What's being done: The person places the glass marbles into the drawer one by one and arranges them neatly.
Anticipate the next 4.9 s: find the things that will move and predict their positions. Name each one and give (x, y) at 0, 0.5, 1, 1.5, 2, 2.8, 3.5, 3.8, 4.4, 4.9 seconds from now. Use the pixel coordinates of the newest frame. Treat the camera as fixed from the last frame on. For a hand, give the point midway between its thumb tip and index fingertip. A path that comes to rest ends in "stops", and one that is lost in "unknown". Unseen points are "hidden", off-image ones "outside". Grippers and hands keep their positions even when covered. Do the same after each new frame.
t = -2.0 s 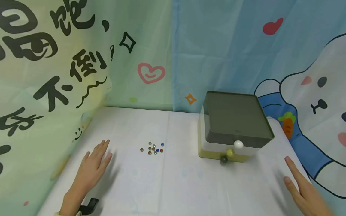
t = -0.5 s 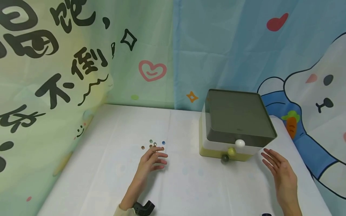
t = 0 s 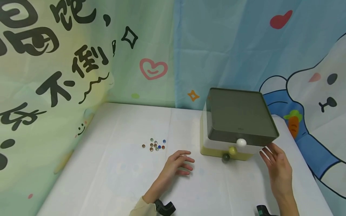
yellow-green drawer with dark knob: (225, 152) (225, 152) (225, 152) (225, 152) (226, 153) (226, 153) (227, 155) (228, 156) (228, 158) (228, 159)
left hand: (193, 153) (211, 156) (221, 157) (226, 157) (233, 157) (231, 157) (232, 160) (233, 162) (233, 164) (233, 166)
right hand: (273, 145) (271, 139) (271, 134) (272, 133) stops

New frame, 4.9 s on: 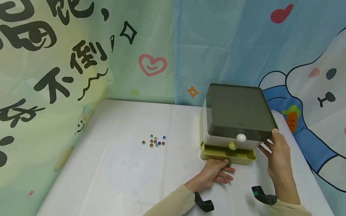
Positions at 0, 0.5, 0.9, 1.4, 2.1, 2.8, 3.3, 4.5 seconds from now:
yellow-green drawer with dark knob: (228, 155) (228, 156) (228, 158) (229, 161) (230, 164) (231, 168) stops
left hand: (233, 162) (233, 164) (233, 169) (234, 174) (235, 182) (237, 191) (239, 195) (235, 202)

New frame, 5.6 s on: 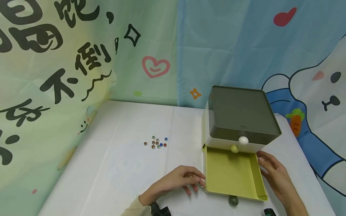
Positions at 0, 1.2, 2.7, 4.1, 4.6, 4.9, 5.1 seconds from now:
amber glass marble: (145, 143) hidden (145, 143) (159, 139) (177, 141) (192, 146) (198, 150)
left hand: (206, 177) (167, 142) (151, 141) (165, 139) (182, 142) (196, 147) (202, 151)

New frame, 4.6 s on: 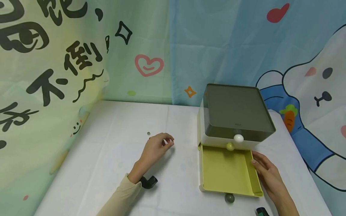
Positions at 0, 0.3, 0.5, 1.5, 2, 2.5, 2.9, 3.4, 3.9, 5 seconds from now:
amber glass marble: (172, 140) (187, 146) (193, 150) (218, 175) (216, 183) (212, 185) (212, 185) (213, 185) (242, 193) (242, 193)
left hand: (178, 141) (192, 146) (198, 150) (220, 174) (219, 180) (214, 183) (213, 183) (216, 183) (218, 172) (183, 145)

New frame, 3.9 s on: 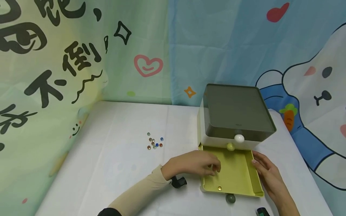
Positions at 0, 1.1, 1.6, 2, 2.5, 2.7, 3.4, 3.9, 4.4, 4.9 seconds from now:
amber glass marble: (149, 148) (149, 148) (149, 148) (149, 148) (149, 148) (149, 148) (150, 147) (154, 143) (172, 146) (194, 151)
left hand: (219, 172) (183, 146) (161, 140) (152, 140) (155, 145) (155, 147) (156, 147) (160, 142) (178, 145) (200, 151)

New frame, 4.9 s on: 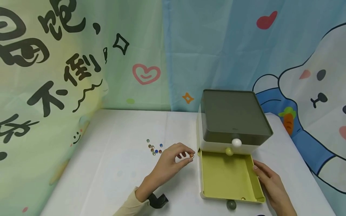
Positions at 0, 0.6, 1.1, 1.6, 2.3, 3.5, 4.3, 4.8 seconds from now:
amber glass marble: (191, 155) (219, 170) (229, 177) (230, 181) (227, 185) (225, 195) (225, 193) (230, 187)
left hand: (197, 156) (222, 169) (233, 177) (235, 182) (229, 185) (229, 196) (229, 193) (223, 174)

